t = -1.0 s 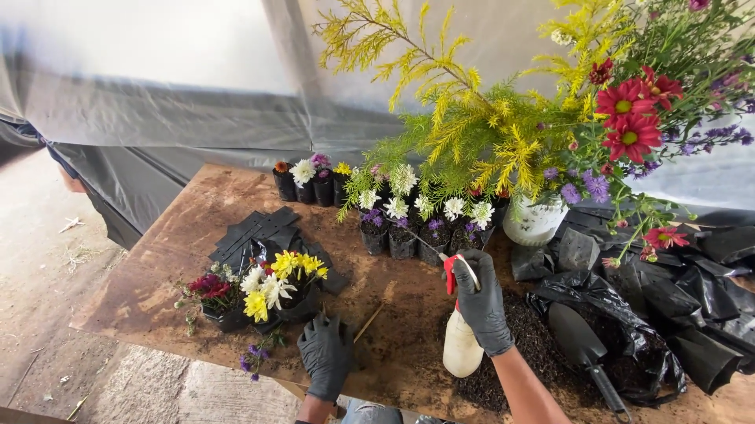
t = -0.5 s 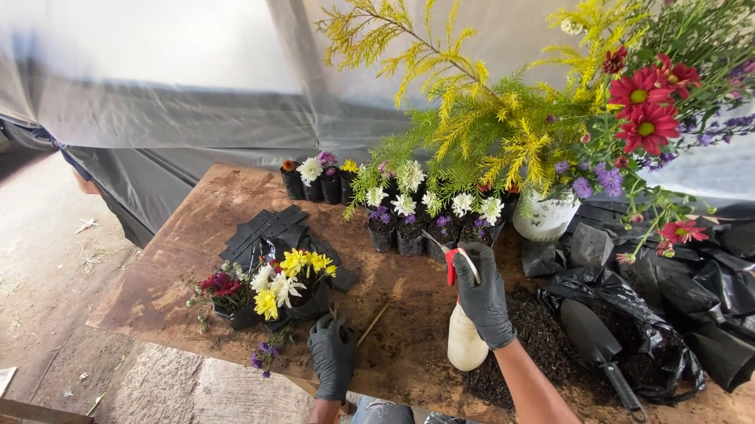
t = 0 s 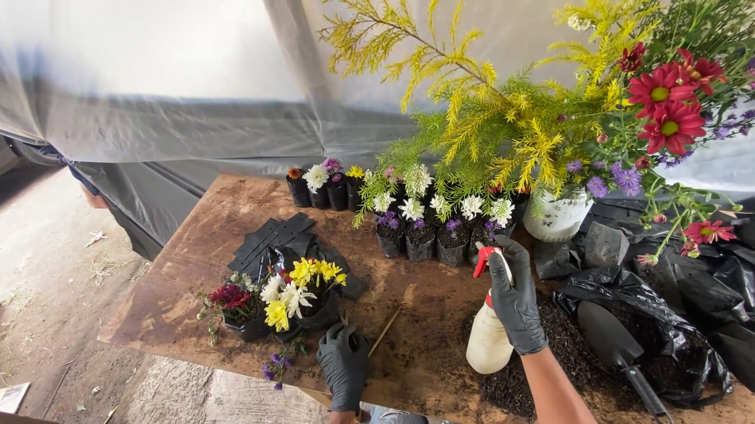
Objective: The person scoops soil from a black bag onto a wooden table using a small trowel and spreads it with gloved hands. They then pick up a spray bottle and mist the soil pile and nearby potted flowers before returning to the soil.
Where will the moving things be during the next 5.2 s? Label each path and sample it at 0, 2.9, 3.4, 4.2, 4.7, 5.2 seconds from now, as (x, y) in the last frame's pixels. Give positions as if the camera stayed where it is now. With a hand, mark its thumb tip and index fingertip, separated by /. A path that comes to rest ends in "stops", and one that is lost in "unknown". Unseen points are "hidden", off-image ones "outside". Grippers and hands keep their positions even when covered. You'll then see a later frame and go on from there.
white spray bottle with red trigger: (490, 329) (566, 398) (567, 396) (521, 355) (492, 338) (476, 326)
right hand: (496, 260)/(497, 241) (585, 326)/(592, 310) (584, 323)/(591, 308) (526, 284)/(533, 268) (486, 268)/(491, 257) (464, 257)/(470, 244)

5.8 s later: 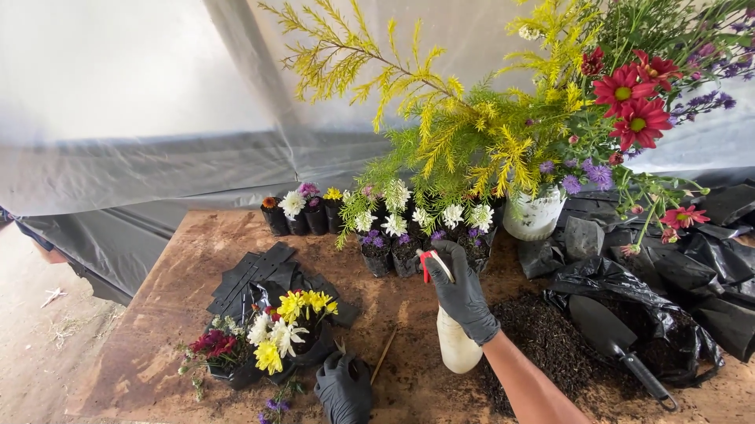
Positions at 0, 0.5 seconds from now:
right hand: (429, 262)/(434, 249) (444, 257)/(448, 240)

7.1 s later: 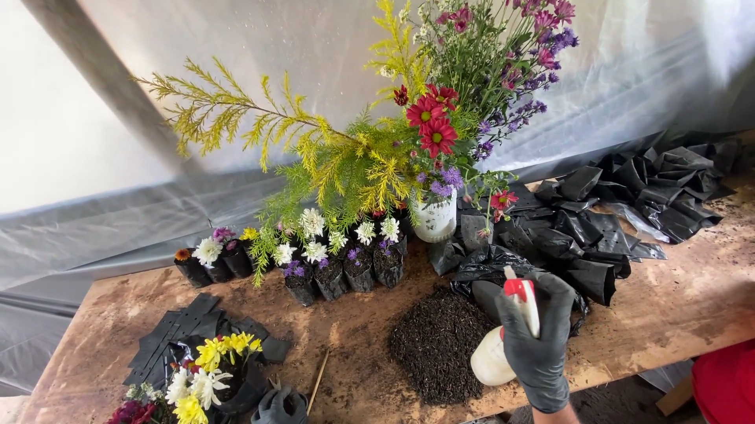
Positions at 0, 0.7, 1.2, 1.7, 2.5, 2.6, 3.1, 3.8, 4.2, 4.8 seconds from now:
white spray bottle with red trigger: (495, 349) (475, 357) (442, 366) (415, 366) (414, 361) (413, 363) (418, 357) (434, 363) (438, 365) (450, 366)
right hand: (502, 298)/(534, 278) (470, 317)/(506, 288) (436, 339)/(468, 296) (420, 341)/(447, 319) (425, 336)/(454, 305) (425, 341)/(454, 305) (424, 336)/(457, 303) (439, 325)/(469, 290) (445, 325)/(472, 295) (459, 319)/(487, 286)

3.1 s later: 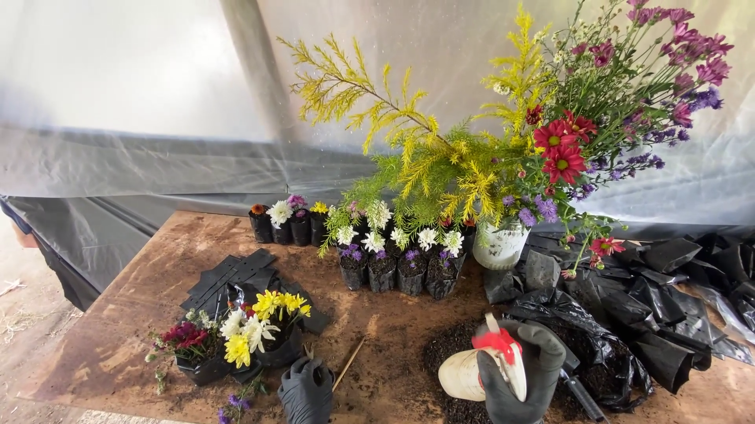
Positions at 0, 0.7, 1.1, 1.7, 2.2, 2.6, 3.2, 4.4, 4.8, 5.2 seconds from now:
white spray bottle with red trigger: (471, 373) (488, 385) (489, 389) (501, 394) (506, 406) (522, 406) (536, 408) (539, 407) (583, 398) (608, 392)
right hand: (481, 355)/(526, 334) (501, 349)/(545, 325) (505, 352)/(544, 331) (521, 351)/(562, 327) (517, 353)/(551, 339) (533, 351)/(567, 342) (555, 350)/(591, 343) (560, 346)/(599, 329) (636, 362)/(697, 355) (674, 363)/(732, 372)

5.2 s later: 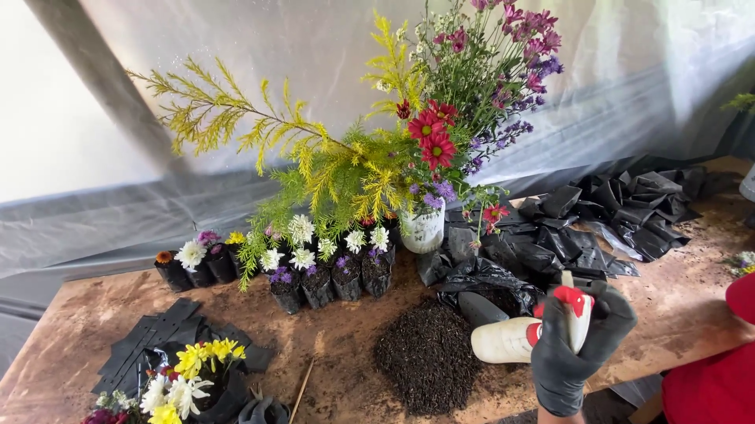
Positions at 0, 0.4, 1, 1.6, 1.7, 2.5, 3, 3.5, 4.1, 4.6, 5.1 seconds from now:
white spray bottle with red trigger: (514, 339) (434, 365) outside outside outside (315, 387) outside outside outside outside outside
right hand: (557, 297)/(594, 292) (462, 319)/(490, 287) (322, 390)/(325, 344) (310, 415)/(310, 361) (314, 407)/(312, 359) (312, 329)/(319, 291) (200, 409)/(205, 365) outside (345, 416)/(340, 403) (361, 420)/(354, 408) outside/(341, 415)

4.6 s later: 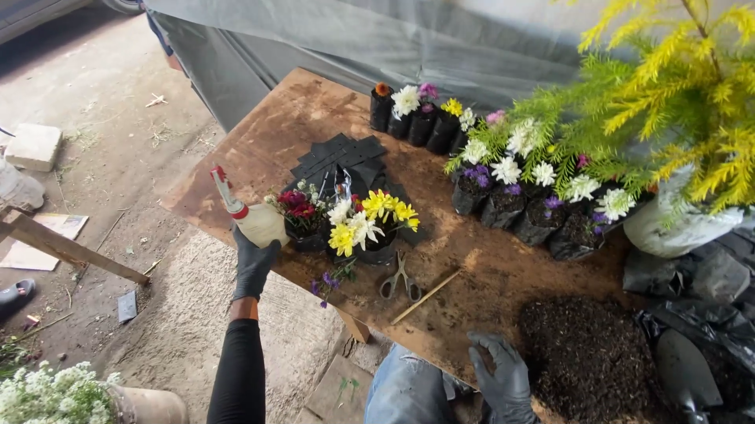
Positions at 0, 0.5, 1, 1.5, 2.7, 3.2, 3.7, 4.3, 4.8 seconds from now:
small black trowel: (698, 385) (698, 385) (698, 385) (698, 385) (710, 403) (678, 388) outside outside (651, 350)
left hand: (278, 238)/(247, 210) (282, 276)/(276, 261) (420, 296)/(408, 275) (511, 335)/(509, 306) (549, 372)/(545, 338) (553, 370)/(546, 336) (556, 373)/(548, 337) (555, 373)/(548, 337) (552, 368)/(535, 327)
right hand: (473, 350)/(471, 335) (465, 350)/(463, 335) (516, 372)/(516, 359) (621, 385)/(637, 364) outside outside/(704, 423) outside outside (639, 389)/(654, 375)

